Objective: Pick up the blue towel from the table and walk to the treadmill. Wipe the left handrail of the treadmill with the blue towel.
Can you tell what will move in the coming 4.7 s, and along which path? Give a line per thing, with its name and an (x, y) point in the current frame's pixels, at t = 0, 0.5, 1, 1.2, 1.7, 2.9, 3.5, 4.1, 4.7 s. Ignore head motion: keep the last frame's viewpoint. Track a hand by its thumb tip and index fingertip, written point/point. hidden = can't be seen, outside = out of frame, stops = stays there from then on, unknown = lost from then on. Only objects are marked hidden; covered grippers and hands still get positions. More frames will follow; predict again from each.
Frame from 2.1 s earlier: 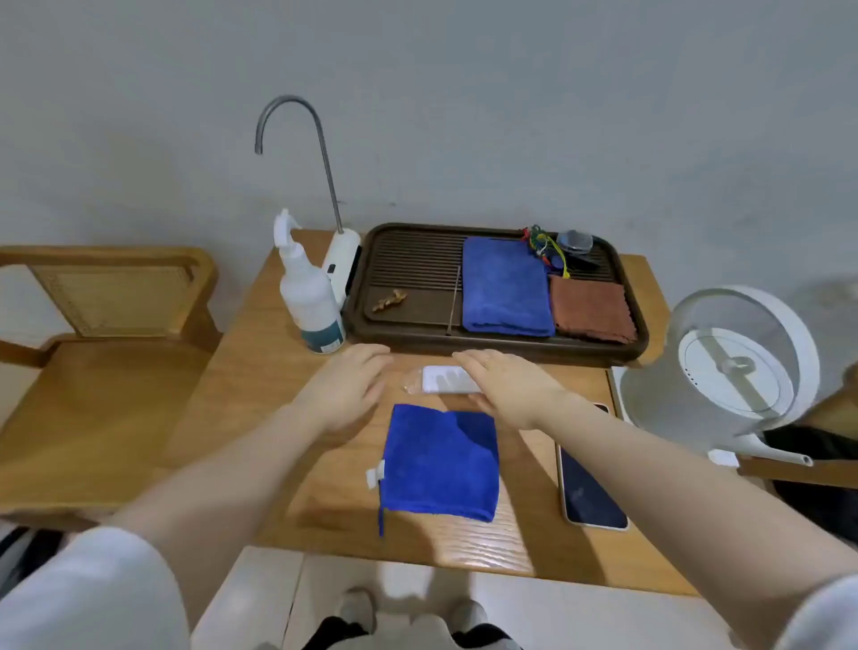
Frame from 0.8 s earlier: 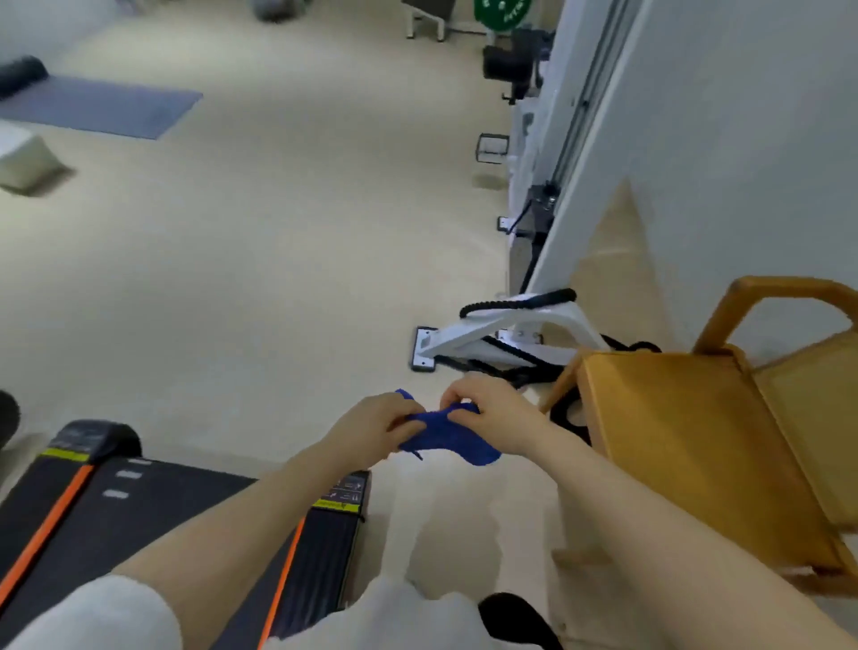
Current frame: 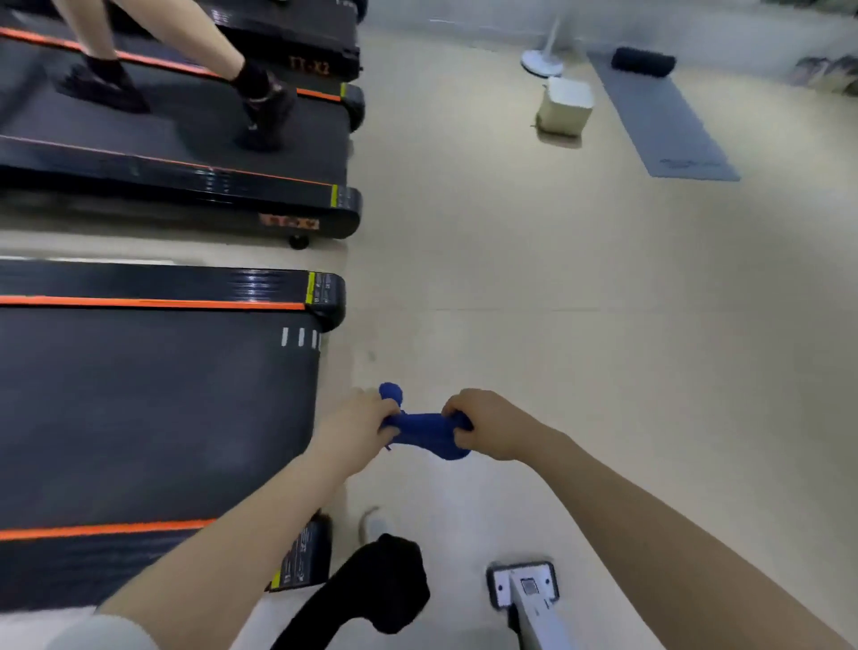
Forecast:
bright blue towel with hanging loop: (426, 430) (288, 279) (162, 239) (62, 241) outside hidden hidden hidden hidden
left hand: (395, 416)/(396, 411) (245, 276)/(247, 256) (78, 263)/(79, 260) outside outside unknown
right hand: (460, 428)/(447, 421) (301, 269)/(318, 270) (124, 207)/(154, 215) outside/(34, 227) outside unknown

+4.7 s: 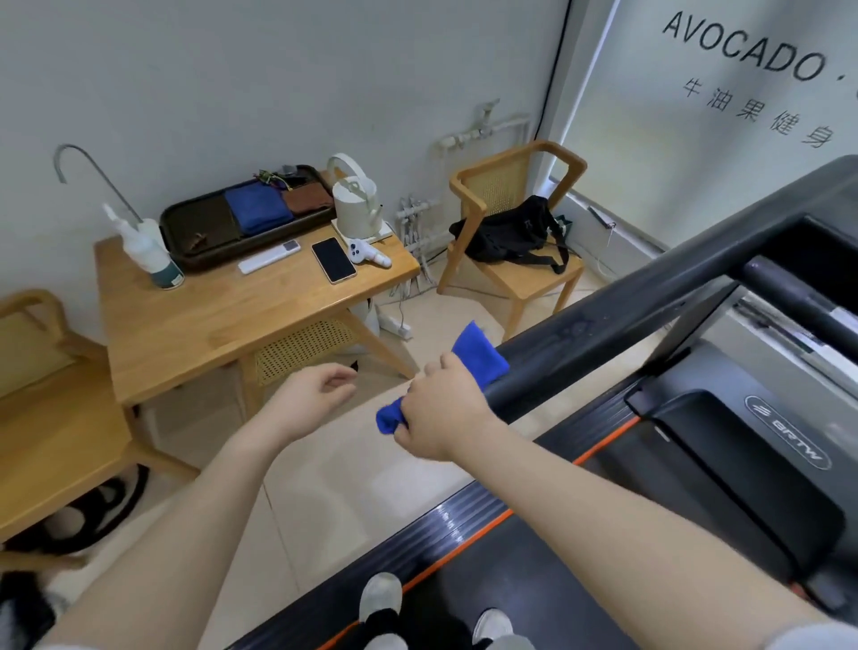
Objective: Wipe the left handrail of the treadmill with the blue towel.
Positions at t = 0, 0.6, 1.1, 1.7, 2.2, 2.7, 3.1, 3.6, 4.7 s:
bright blue towel with hanging loop: (472, 362) (452, 358) (496, 402) (561, 367) (586, 307) (464, 339) (468, 351) (605, 285) (570, 385)
left hand: (356, 386)/(359, 373) (376, 360)/(390, 356) (454, 349)/(476, 354) (483, 366)/(509, 353) (486, 367)/(502, 354) (486, 369)/(453, 401) (476, 371)/(472, 379) (470, 368)/(465, 380) (477, 358)/(480, 380)
right hand: (393, 409)/(432, 419) (394, 418)/(430, 426) (507, 438)/(494, 422) (551, 357)/(550, 340) (523, 316)/(517, 328) (466, 334)/(487, 353) (478, 349)/(487, 367) (518, 299)/(538, 321) (526, 377)/(549, 359)

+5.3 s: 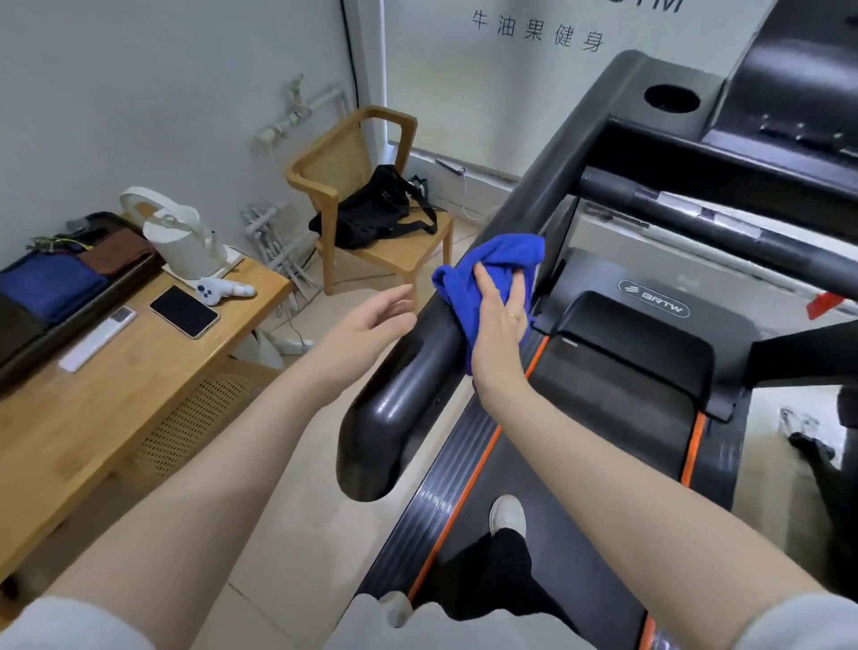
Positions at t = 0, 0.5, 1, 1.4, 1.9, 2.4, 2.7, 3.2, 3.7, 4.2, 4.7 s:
bright blue towel with hanging loop: (485, 279) (496, 245) (488, 230) (449, 257) (449, 246) (445, 245) (431, 276) (500, 192) (499, 199) (485, 221) (491, 194)
left hand: (416, 316)/(416, 281) (471, 323)/(468, 287) (469, 308)/(425, 324) (476, 298)/(452, 284) (476, 300)/(445, 303) (407, 300)/(425, 321) (404, 295)/(419, 310) (494, 232)/(457, 243) (520, 258)/(465, 248) (521, 260)/(464, 252) (527, 217)/(485, 221)
right hand: (481, 291)/(482, 251) (468, 299)/(461, 270) (421, 265)/(444, 283) (451, 246)/(464, 252) (444, 230)/(474, 235) (424, 267)/(454, 277) (438, 264)/(454, 277) (505, 165)/(517, 185) (516, 215)/(496, 207) (508, 225)/(482, 225) (491, 173)/(520, 185)

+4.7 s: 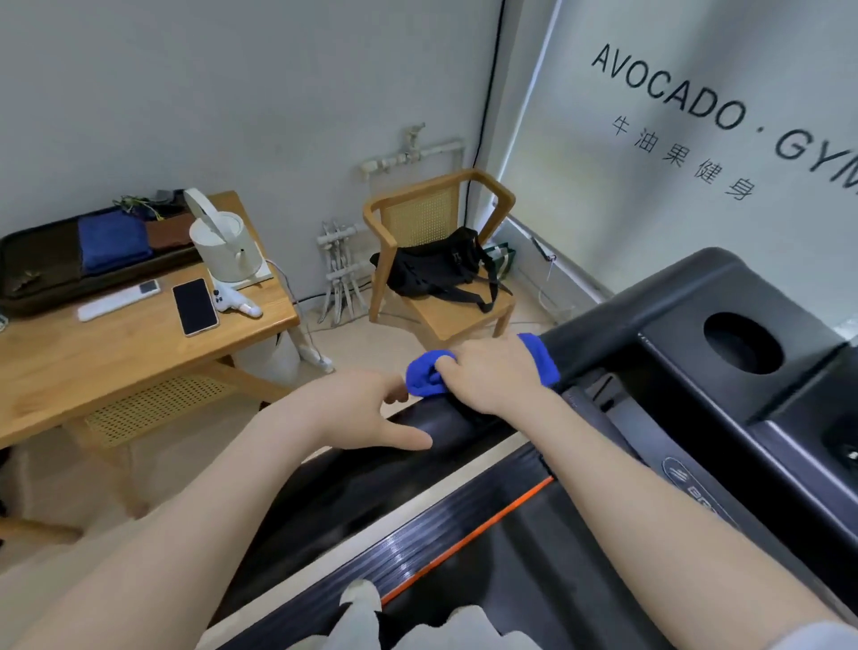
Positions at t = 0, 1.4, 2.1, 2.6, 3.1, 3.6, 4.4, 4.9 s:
bright blue towel with hanging loop: (432, 371) (507, 346) (528, 339) (482, 405) (517, 428) (547, 377) (594, 306) (564, 315)
left hand: (434, 435)/(411, 398) (446, 435)/(417, 369) (451, 433)/(416, 402) (426, 431)/(443, 395) (425, 426)/(442, 384) (424, 426)/(443, 385) (424, 432)/(445, 391) (516, 377)/(486, 344)
right hand: (444, 347)/(470, 377) (471, 386)/(462, 370) (511, 376)/(497, 347) (421, 445)/(451, 403) (471, 439)/(522, 420) (508, 378)/(543, 356) (565, 303)/(576, 333) (512, 327)/(515, 347)

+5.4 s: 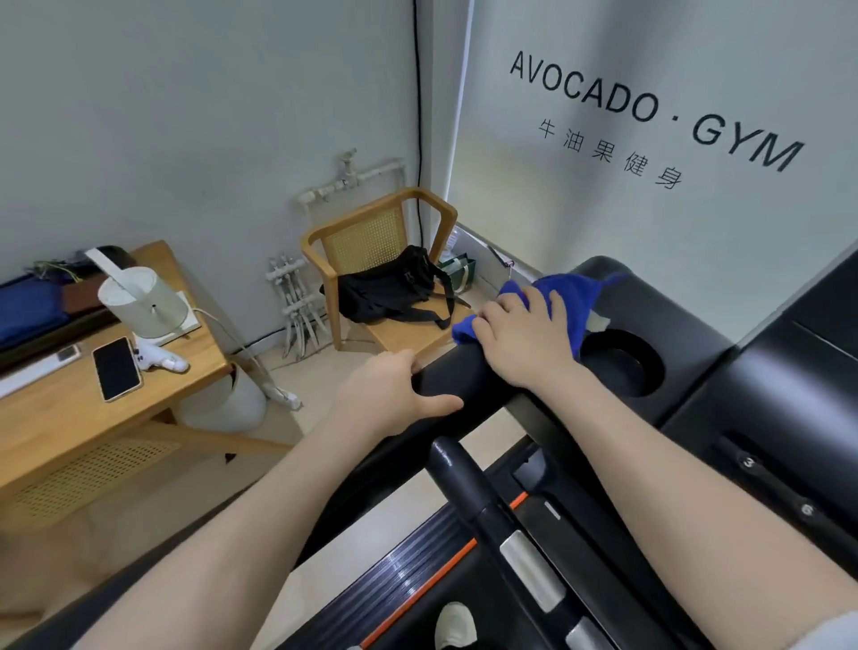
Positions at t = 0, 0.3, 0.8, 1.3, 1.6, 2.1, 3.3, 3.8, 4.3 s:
bright blue towel with hanging loop: (550, 300) (501, 319) (595, 272) (532, 307) (556, 305) (577, 285) (605, 375) (605, 375) (622, 367)
left hand: (461, 398)/(420, 374) (459, 395)/(423, 368) (463, 393)/(432, 343) (487, 381)/(451, 333) (486, 381)/(451, 345) (515, 386)/(513, 312) (510, 377)/(515, 312) stops
right hand: (483, 314)/(485, 317) (445, 350)/(448, 346) (535, 275)/(542, 283) (517, 334)/(544, 324) (505, 334)/(546, 328) (590, 307)/(591, 265) (610, 349)/(615, 362) (621, 363)/(619, 367) (577, 353)/(570, 316)

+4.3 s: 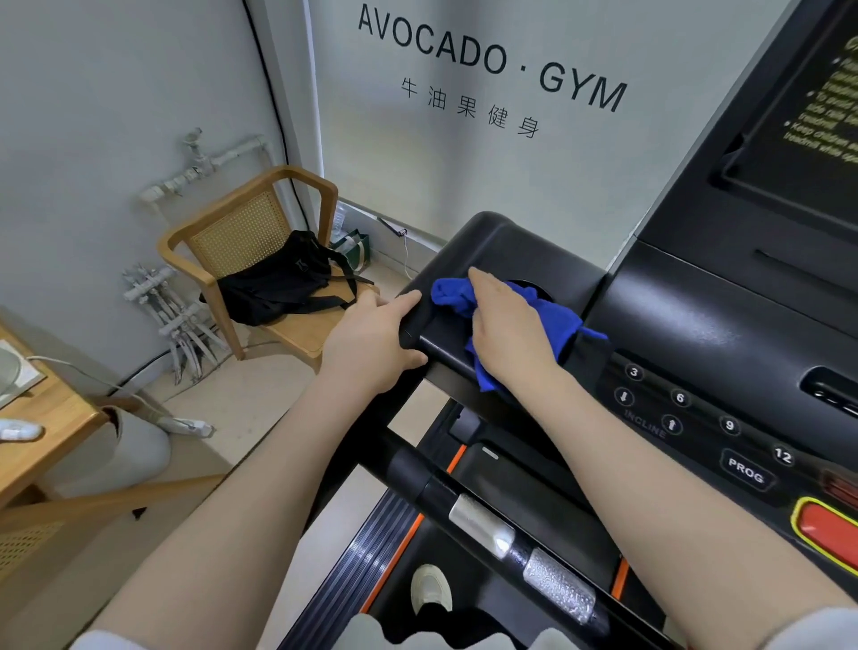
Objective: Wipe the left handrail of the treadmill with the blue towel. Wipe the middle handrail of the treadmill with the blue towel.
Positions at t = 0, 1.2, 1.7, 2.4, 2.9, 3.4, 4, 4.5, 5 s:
bright blue towel with hanging loop: (523, 315) (546, 316) (541, 353) (401, 439) (475, 512) (525, 561) (520, 521) outside (607, 615)
left hand: (426, 345)/(415, 277) (425, 347)/(403, 282) (423, 349)/(403, 284) (337, 387)/(370, 328) (354, 438)/(367, 360) (350, 434)/(365, 362) (345, 428)/(366, 356) (390, 479)/(412, 409) (491, 568)/(512, 509)
right hand: (481, 311)/(468, 277) (528, 312)/(507, 311) (531, 306)/(537, 314) (408, 404)/(404, 367) (472, 452)/(487, 466) (451, 480)/(475, 475) (407, 445)/(429, 444) (595, 571)/(616, 598) (597, 599)/(637, 579)

